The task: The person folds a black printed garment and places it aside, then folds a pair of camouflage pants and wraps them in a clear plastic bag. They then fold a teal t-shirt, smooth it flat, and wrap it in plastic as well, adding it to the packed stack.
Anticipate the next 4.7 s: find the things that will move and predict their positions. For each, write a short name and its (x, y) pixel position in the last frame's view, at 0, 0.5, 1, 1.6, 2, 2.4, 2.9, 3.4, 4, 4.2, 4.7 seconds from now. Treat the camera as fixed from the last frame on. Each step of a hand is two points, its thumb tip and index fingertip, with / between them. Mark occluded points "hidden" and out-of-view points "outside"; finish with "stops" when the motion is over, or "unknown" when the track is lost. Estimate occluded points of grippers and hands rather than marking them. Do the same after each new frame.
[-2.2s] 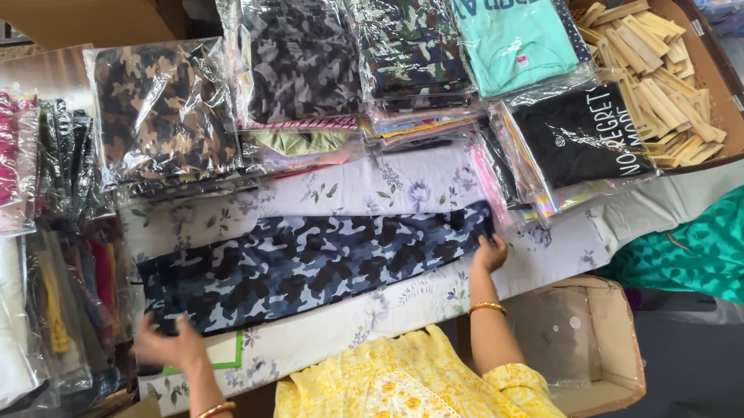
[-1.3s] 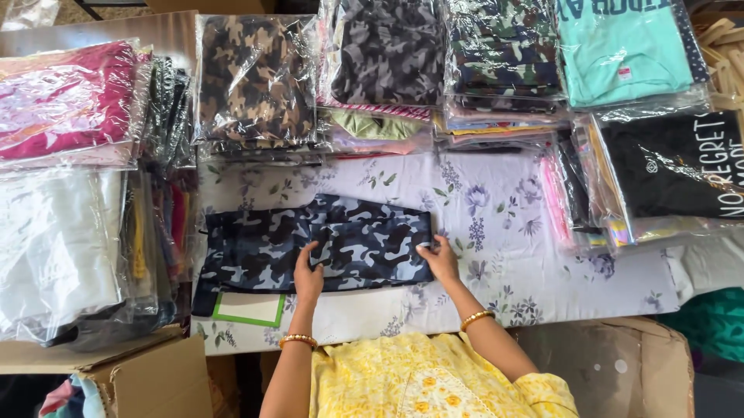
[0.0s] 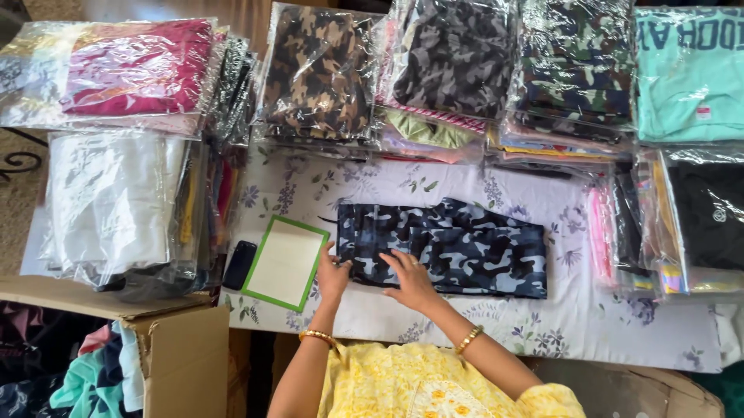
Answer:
blue camouflage pants: (442, 247) (438, 247) (443, 248) (435, 248) (427, 248) (426, 250) (429, 248) (387, 241) (386, 237) (393, 219) (393, 247)
left hand: (350, 263)/(331, 242) (341, 233)/(334, 213) (378, 247)/(368, 236) (341, 248)/(333, 238) (368, 247)/(363, 236) (361, 262)/(349, 237) (361, 263)/(352, 240) (359, 247)/(359, 243) (359, 238)/(348, 232) (391, 227)/(392, 210) (403, 295)/(401, 273)
right hand: (385, 292)/(384, 253) (392, 239)/(396, 242) (382, 252)/(384, 242) (413, 267)/(414, 240) (380, 274)/(383, 239) (494, 274)/(515, 258) (496, 269)/(518, 260) (380, 291)/(380, 255) (425, 282)/(428, 258) (435, 277)/(437, 256) (453, 273)/(456, 259)

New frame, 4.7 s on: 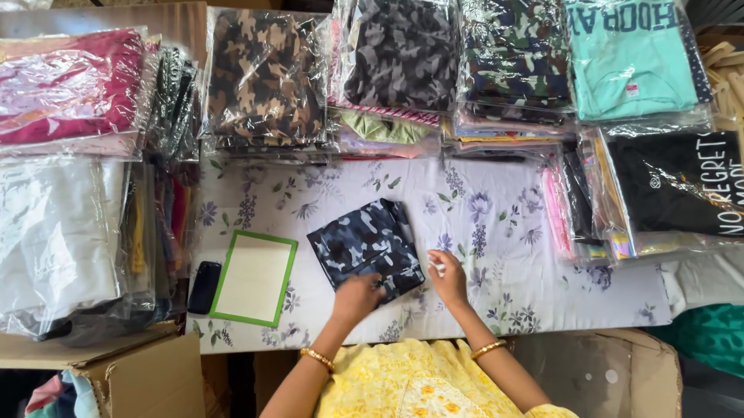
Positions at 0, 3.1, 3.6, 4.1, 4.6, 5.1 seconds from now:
clear plastic bag: hidden hidden hidden (538, 362) (575, 364) (392, 283)
right hand: (428, 267)/(430, 253) (578, 335)/(594, 340) unknown

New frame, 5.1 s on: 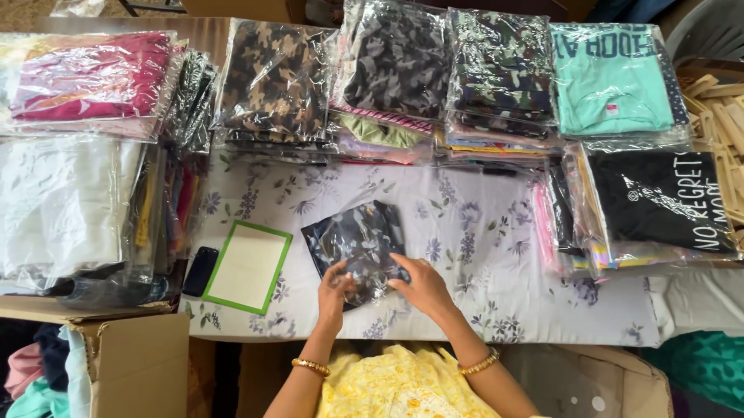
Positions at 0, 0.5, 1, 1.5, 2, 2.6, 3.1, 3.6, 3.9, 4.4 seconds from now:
blue camouflage pants: (355, 252) (355, 252) (368, 257) (495, 292) (507, 243) (395, 251) (376, 230) (416, 227) (461, 231) (445, 310)
clear plastic bag: (366, 261) (339, 254) (327, 256) (396, 261) (394, 250) (377, 252) (377, 252) (389, 243) (377, 233) (378, 225)
left hand: (349, 274)/(346, 265) (272, 286)/(271, 285) (267, 289)/(256, 288) (343, 280)/(355, 263) (371, 303)/(384, 259) (360, 284)/(358, 269) (392, 265)/(381, 252) (389, 304)/(388, 295) (392, 273)/(388, 273) (388, 257)/(390, 265)
right hand: (392, 283)/(394, 254) (417, 285)/(425, 274) (401, 273)/(402, 270) (526, 305)/(524, 295) (531, 263)/(532, 239) (427, 266)/(430, 258) (388, 283)/(401, 239) (441, 267)/(449, 241) (474, 284)/(494, 259) (482, 347)/(478, 314)

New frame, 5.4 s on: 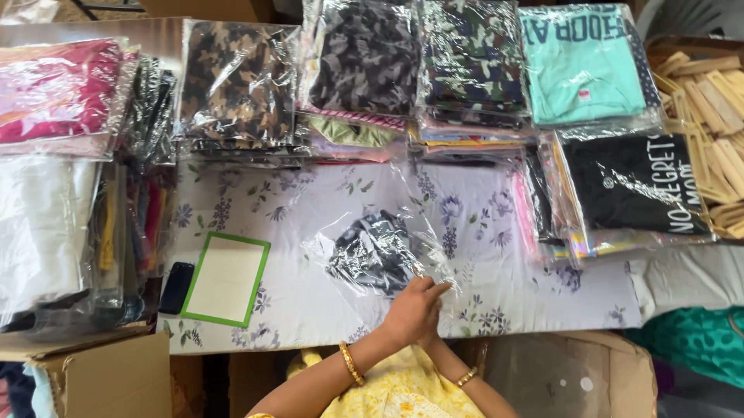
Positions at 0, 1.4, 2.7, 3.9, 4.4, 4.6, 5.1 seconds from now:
blue camouflage pants: (378, 253) (345, 220) (337, 221) (340, 245) (346, 262) (345, 259) (351, 261)
clear plastic bag: (378, 246) (357, 241) (342, 227) (344, 246) (348, 262) (347, 260) (353, 258)
left hand: (436, 304)/(447, 285) (339, 328)/(348, 299) (295, 279)/(293, 275) (301, 278)/(288, 267) (304, 290)/(289, 281) (302, 278)/(292, 266) (337, 266)/(329, 242)
right hand: (409, 297)/(417, 287) (364, 279)/(351, 254) (415, 239)/(415, 237) (397, 251)/(403, 238) (398, 258)/(407, 247) (396, 250)/(400, 240) (368, 256)/(373, 231)

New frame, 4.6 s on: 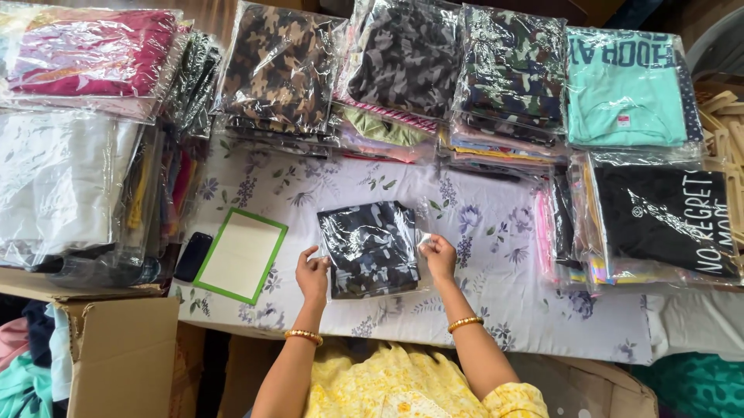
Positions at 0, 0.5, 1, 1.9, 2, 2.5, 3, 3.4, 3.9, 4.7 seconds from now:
blue camouflage pants: (370, 248) (377, 250) (378, 245) (381, 247) (381, 249) (380, 257) (383, 253) (345, 219) (286, 53) (283, 45)
clear plastic bag: (373, 248) (381, 249) (383, 245) (384, 246) (386, 248) (385, 257) (388, 252) (350, 214) (288, 54) (288, 49)
left hand: (327, 261)/(318, 248) (363, 253)/(358, 229) (377, 261)/(370, 235) (354, 260)/(335, 236) (343, 272)/(319, 254) (341, 267)/(329, 269) (343, 267)/(339, 262) (301, 233)/(300, 226) (240, 58)/(220, 34) (311, 120)/(315, 66)
right hand: (420, 247)/(425, 239) (394, 248)/(403, 224) (385, 259)/(387, 233) (423, 253)/(433, 233) (437, 264)/(452, 244) (429, 269)/(441, 259) (427, 266)/(431, 258) (402, 231)/(408, 223) (347, 88)/(353, 70) (392, 97)/(377, 56)

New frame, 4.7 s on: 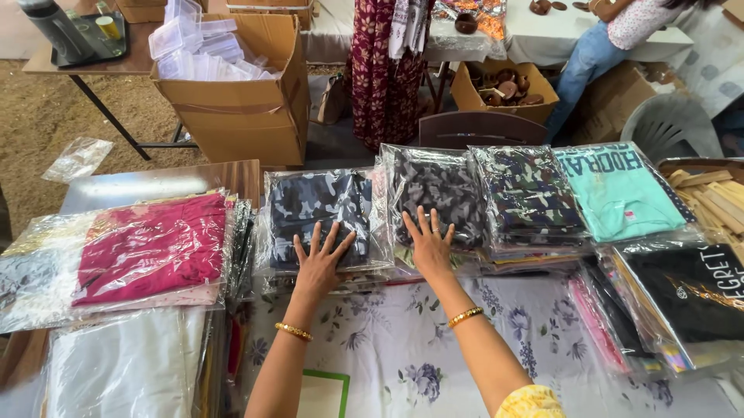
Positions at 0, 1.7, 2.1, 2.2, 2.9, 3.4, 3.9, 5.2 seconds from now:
blue camouflage pants: (320, 218) (304, 210) stops
clear plastic bag: (324, 221) (306, 210) stops
teal printed t-shirt: hidden outside outside outside outside outside (435, 376) outside
right hand: (424, 244)/(405, 213) (457, 411)/(448, 381) outside/(444, 387) outside/(444, 389) outside/(446, 401) (484, 417)/(486, 386) (514, 393)/(514, 377) (609, 397)/(588, 381)

